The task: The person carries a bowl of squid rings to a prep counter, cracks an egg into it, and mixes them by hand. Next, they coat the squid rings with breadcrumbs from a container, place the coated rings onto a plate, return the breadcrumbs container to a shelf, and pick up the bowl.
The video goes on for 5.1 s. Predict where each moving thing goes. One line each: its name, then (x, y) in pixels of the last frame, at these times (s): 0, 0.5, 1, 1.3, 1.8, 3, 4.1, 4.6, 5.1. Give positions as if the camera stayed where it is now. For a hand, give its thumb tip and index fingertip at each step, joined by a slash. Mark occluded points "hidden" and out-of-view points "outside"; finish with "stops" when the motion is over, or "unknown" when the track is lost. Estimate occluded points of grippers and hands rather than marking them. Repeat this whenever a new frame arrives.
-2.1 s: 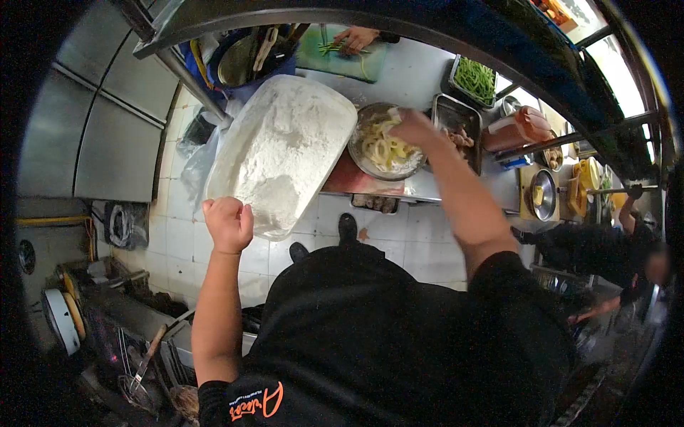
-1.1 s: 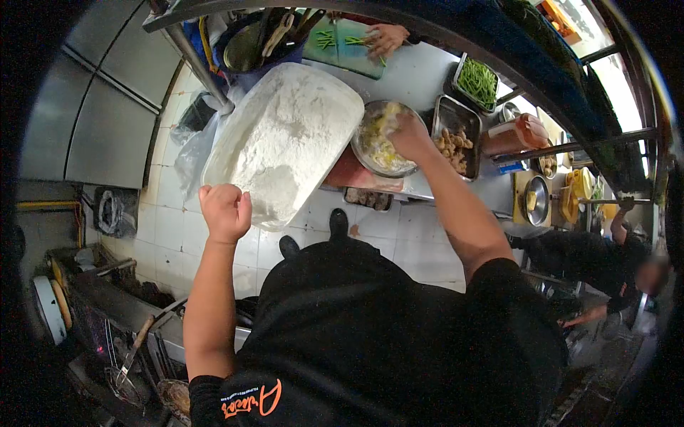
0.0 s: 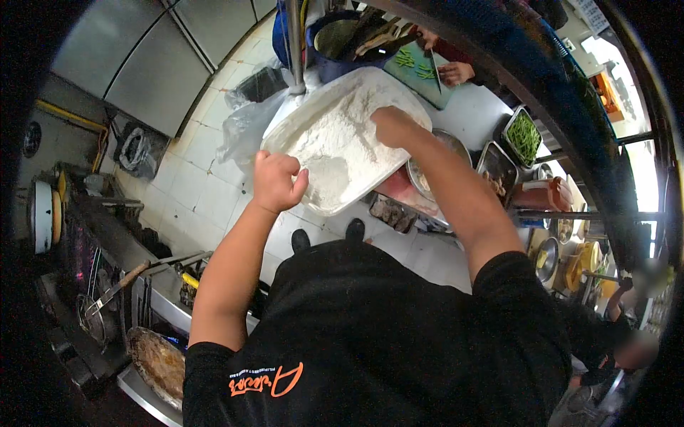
large white plastic tub of flour: (344, 139) (355, 137) (358, 137) (357, 134) (357, 132) hidden hidden hidden hidden
steel bowl of squid rings: (438, 162) (438, 162) (438, 162) (438, 162) (438, 162) (438, 162) (438, 162) (438, 162) (441, 179)
left hand: (304, 173)/(294, 177) (307, 171)/(298, 176) (308, 171)/(298, 176) (306, 175)/(296, 178) (317, 211)/(293, 195) unknown
right hand: (381, 130)/(378, 122) (424, 110)/(424, 99) (432, 169)/(443, 148) (441, 159)/(447, 143) (439, 162)/(450, 153) (441, 179)/(438, 167) unknown

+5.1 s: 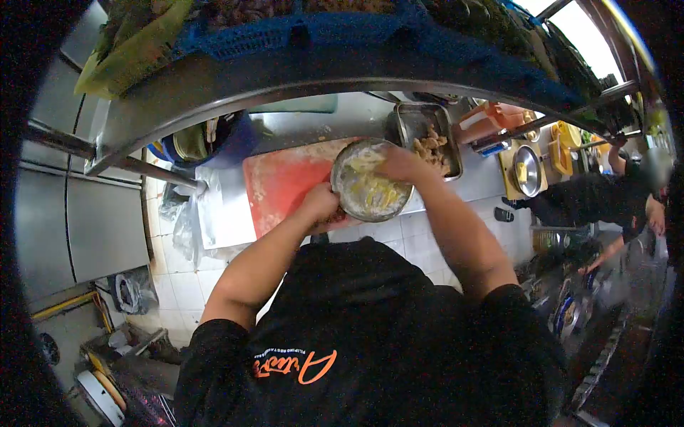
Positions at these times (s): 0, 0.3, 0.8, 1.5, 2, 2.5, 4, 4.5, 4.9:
steel bowl of squid rings: (372, 179) (375, 185) (371, 188) (376, 187) (382, 191) (376, 187) (483, 181) stops
rectangular steel tray of fried pieces: (429, 141) (429, 141) (429, 141) (429, 141) (428, 142) (314, 105) hidden hidden hidden
round steel plate: hidden hidden hidden hidden hidden hidden (642, 145) (624, 125) (631, 133)
left hand: (341, 192)/(342, 195) (340, 190)/(338, 193) (338, 194)/(336, 200) (344, 148)/(336, 150) (410, 129)/(403, 134) (307, 79)/(309, 85) (617, 160)/(622, 154) (622, 120)/(622, 113) (623, 133)/(622, 130)
right hand: (371, 177)/(377, 161) (373, 180)/(368, 167) (378, 180)/(376, 159) (376, 208)/(375, 193) (373, 208)/(370, 194) (378, 214)/(377, 194) (518, 161)/(513, 152) (547, 199)/(545, 185) (543, 188)/(541, 172)

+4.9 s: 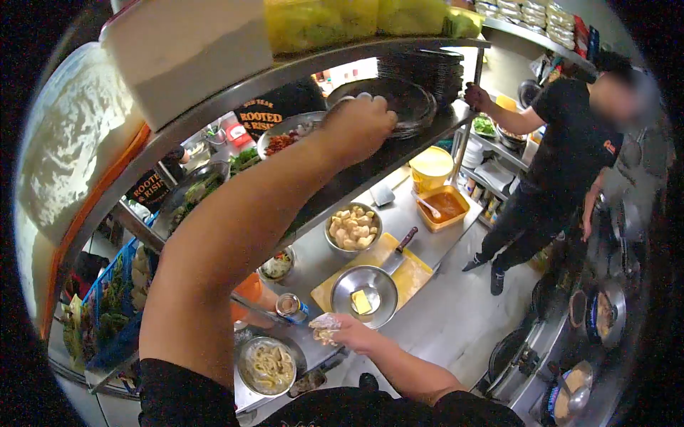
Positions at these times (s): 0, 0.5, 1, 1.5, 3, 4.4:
round steel plate: (383, 105) (394, 95) (378, 140) (207, 392) (183, 409) (180, 404)
left hand: (378, 126)/(378, 123) (381, 99)/(380, 97) (342, 158)/(349, 147) (211, 417)/(205, 412) outside/(198, 425) unknown
right hand: (328, 338)/(313, 324) (332, 351)/(322, 339) (340, 351)/(331, 339) (302, 367)/(290, 359) (263, 365)/(260, 349) (263, 358)/(263, 339)

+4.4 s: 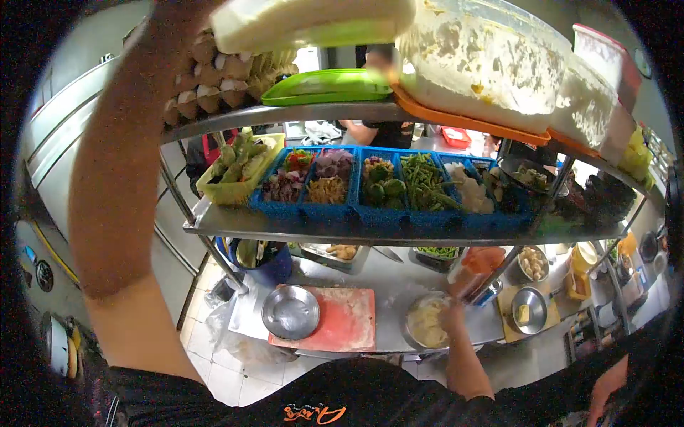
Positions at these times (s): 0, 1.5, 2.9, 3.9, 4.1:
steel bowl of squid rings: (433, 320) (442, 320) (409, 325) stops
clear plastic container of breadcrumbs: (315, 21) (354, 311) (346, 309) stops
left hand: outside (341, 354)/(324, 344) (329, 339)/(315, 335) (348, 333)/(336, 299) (349, 338)/(336, 306)
right hand: (437, 315)/(448, 300) (446, 310)/(455, 300) (416, 325)/(416, 317) (418, 312)/(421, 301) (371, 309)/(367, 296)

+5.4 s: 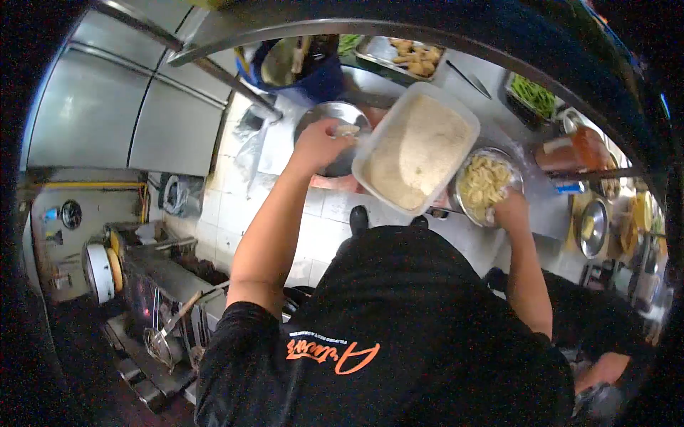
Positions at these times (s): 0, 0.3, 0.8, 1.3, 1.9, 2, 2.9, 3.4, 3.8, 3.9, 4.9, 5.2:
battered squid ring: hidden (513, 145) (425, 132) (406, 130) (374, 128) (356, 130) (338, 137) hidden hidden hidden hidden hidden
left hand: (346, 135)/(337, 126) (362, 136)/(350, 121) (418, 167)/(403, 138) (422, 140)/(427, 120) (383, 136)/(375, 124) (361, 136)/(355, 126) (427, 157)/(417, 132) (384, 131)/(378, 121) (322, 131)/(312, 122) (334, 133)/(325, 123) (413, 188)/(411, 140) (413, 189)/(410, 141)
right hand: (499, 205)/(506, 190) (503, 157)/(514, 136) (491, 169)/(497, 156) (489, 195)/(495, 180) (506, 194)/(515, 182) (511, 187)/(519, 174) (491, 190)/(498, 176) (490, 192)/(496, 180) (492, 193)/(496, 180) (488, 188)/(493, 178) (519, 199)/(522, 186) (521, 200)/(520, 185)

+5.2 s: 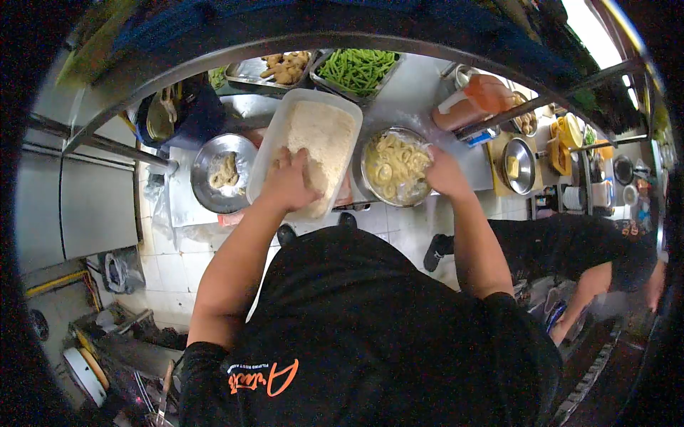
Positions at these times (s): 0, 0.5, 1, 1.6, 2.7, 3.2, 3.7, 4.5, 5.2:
left hand: (316, 195)/(299, 149) (316, 197)/(299, 150) (315, 199)/(300, 149) (327, 158)/(311, 132) (315, 175)/(302, 152) (306, 162)/(303, 144) (295, 179)/(292, 172) (241, 182)/(235, 180) (308, 174)/(298, 147)
right hand: (430, 167)/(425, 153) (420, 167)/(419, 152) (409, 138)/(408, 118) (412, 169)/(415, 156) (354, 152)/(351, 138) (425, 178)/(427, 165) (394, 177)/(399, 159) (390, 177)/(394, 170) (388, 182)/(394, 173)

